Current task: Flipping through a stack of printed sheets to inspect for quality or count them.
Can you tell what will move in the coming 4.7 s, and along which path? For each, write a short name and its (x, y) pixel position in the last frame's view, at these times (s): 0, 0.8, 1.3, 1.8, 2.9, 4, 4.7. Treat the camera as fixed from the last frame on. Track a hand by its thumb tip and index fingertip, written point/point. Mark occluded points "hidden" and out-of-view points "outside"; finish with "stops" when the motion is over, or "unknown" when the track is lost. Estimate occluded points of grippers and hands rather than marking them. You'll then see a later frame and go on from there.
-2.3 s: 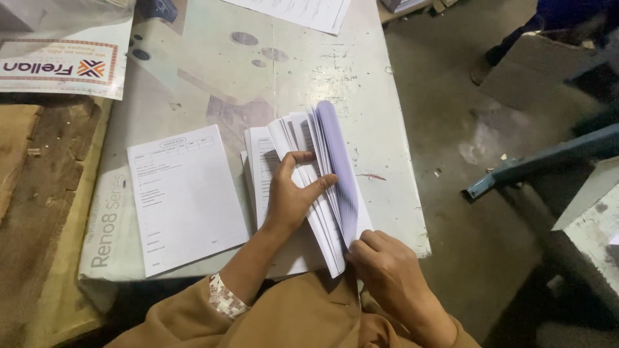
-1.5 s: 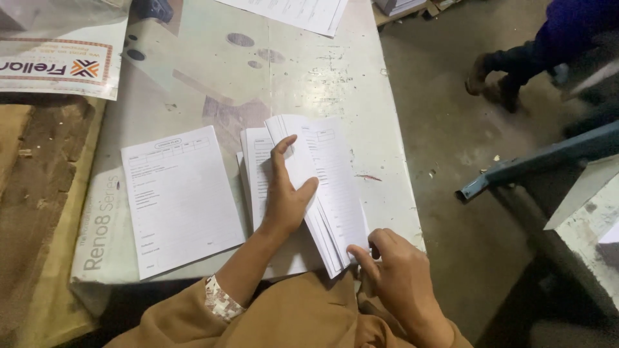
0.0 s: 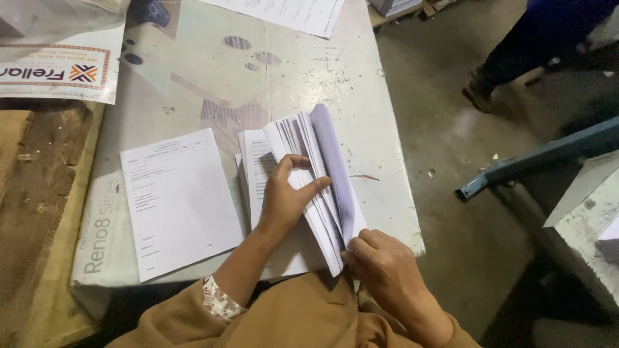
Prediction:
batch of white printed forms: (317, 184) (316, 184) (317, 185) (322, 191) (218, 200) (183, 207) (183, 207)
left hand: (329, 181)/(310, 166) (335, 181)/(313, 167) (331, 181)/(311, 165) (318, 182)/(306, 168) (174, 223)/(150, 193) (327, 214)/(329, 188) (330, 179)/(333, 169)
right hand: (347, 249)/(365, 263) (349, 250)/(361, 265) (352, 249)/(362, 265) (348, 258)/(364, 247) (290, 241)/(284, 213) (365, 248)/(376, 254) (366, 239)/(370, 257)

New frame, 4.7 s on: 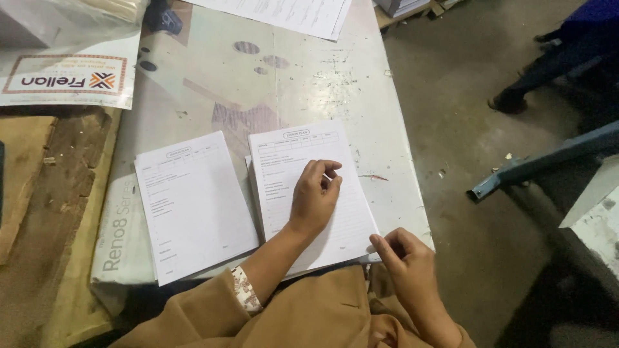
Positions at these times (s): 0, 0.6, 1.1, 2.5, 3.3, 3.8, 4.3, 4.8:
batch of white printed forms: (312, 196) (309, 194) (310, 194) (333, 179) stops
left hand: (337, 178)/(340, 169) (333, 173)/(331, 163) (330, 169)/(326, 159) (343, 176)/(306, 139) (340, 174)/(306, 139) (340, 173)/(296, 135) (329, 170)/(319, 170) (338, 174)/(320, 171)
right hand: (372, 238)/(377, 256) (354, 243)/(372, 256) (354, 244)/(371, 255) (351, 251)/(369, 262) stops

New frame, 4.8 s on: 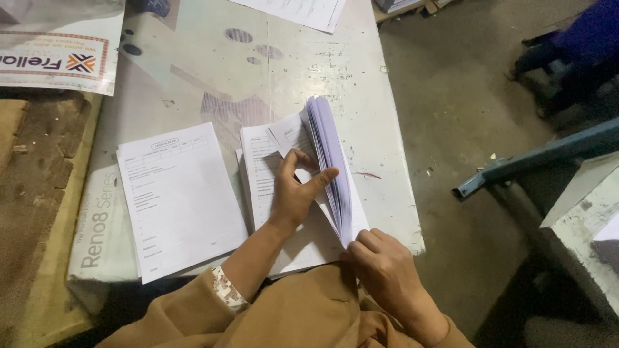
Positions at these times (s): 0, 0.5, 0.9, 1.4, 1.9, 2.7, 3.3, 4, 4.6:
left hand: (333, 170)/(314, 167) (336, 173)/(314, 166) (335, 172)/(315, 166) (333, 171)/(316, 166) (332, 169)/(313, 165) (321, 173)/(308, 154) (337, 173)/(316, 160) (332, 170)/(313, 160) (320, 167)/(320, 161)

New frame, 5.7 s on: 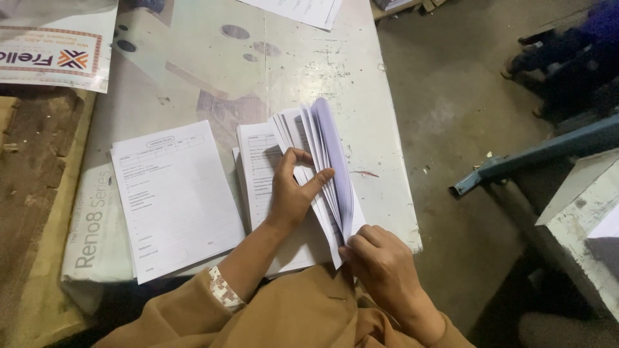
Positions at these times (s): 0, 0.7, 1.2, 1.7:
left hand: (331, 170)/(312, 163) (312, 174)/(320, 155) (335, 173)/(315, 168) (332, 172)/(314, 169)

